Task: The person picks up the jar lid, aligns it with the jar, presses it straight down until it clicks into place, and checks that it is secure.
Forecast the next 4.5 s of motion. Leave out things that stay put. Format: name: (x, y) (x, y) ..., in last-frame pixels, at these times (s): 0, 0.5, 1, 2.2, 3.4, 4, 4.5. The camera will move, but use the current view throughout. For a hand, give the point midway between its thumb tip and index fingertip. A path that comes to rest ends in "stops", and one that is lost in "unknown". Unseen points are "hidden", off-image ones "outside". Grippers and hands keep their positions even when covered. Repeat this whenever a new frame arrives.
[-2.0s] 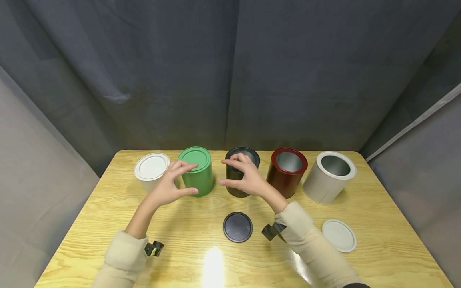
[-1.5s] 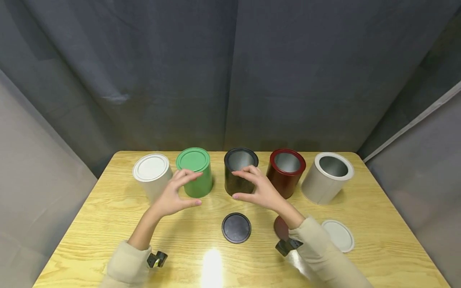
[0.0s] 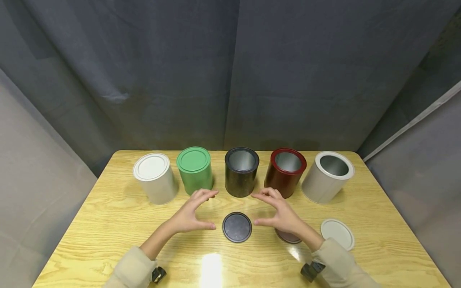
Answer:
left hand: (224, 207) (227, 210) (232, 215) (237, 222) (239, 223) (238, 222) (239, 216)
right hand: (258, 207) (257, 215) (255, 220) (251, 225) (251, 224) (251, 224) (252, 218)

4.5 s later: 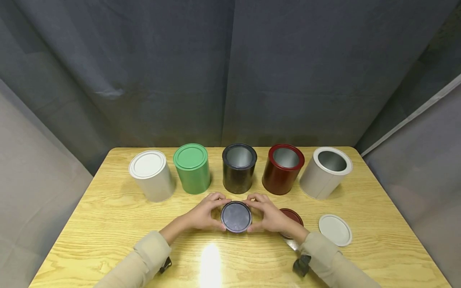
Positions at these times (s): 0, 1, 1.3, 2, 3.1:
black round lid: (236, 217) (238, 206) (237, 203) (238, 193) (239, 177)
left hand: (237, 213) (236, 203) (235, 199) (236, 190) (237, 174)
right hand: (250, 215) (252, 204) (252, 201) (253, 191) (255, 175)

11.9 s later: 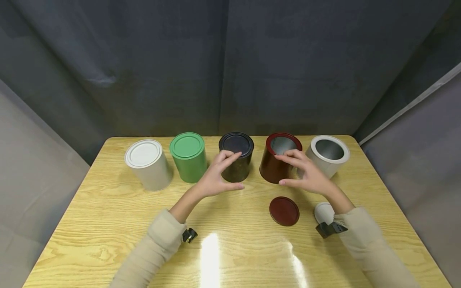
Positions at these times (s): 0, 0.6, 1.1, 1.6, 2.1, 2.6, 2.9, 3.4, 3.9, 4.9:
left hand: (249, 169) (260, 184) (270, 195) (276, 200) (277, 202) (281, 205) stops
right hand: (283, 171) (289, 186) (293, 198) (296, 205) (297, 207) (297, 209) (296, 209) stops

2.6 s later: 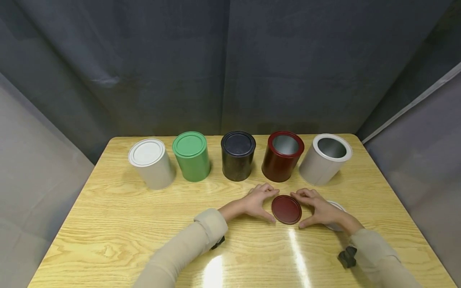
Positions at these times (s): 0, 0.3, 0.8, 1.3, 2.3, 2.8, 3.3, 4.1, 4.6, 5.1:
dark red round lid: (287, 210) (287, 210) (287, 210) (287, 210) (285, 209) (285, 206) (285, 205) (285, 198) (285, 192) (287, 185)
left hand: (283, 204) (283, 205) (285, 206) (286, 205) (285, 205) (285, 202) (284, 200) (283, 194) (283, 189) (285, 181)
right hand: (299, 207) (298, 208) (297, 208) (296, 207) (295, 207) (295, 205) (296, 203) (296, 197) (297, 191) (300, 183)

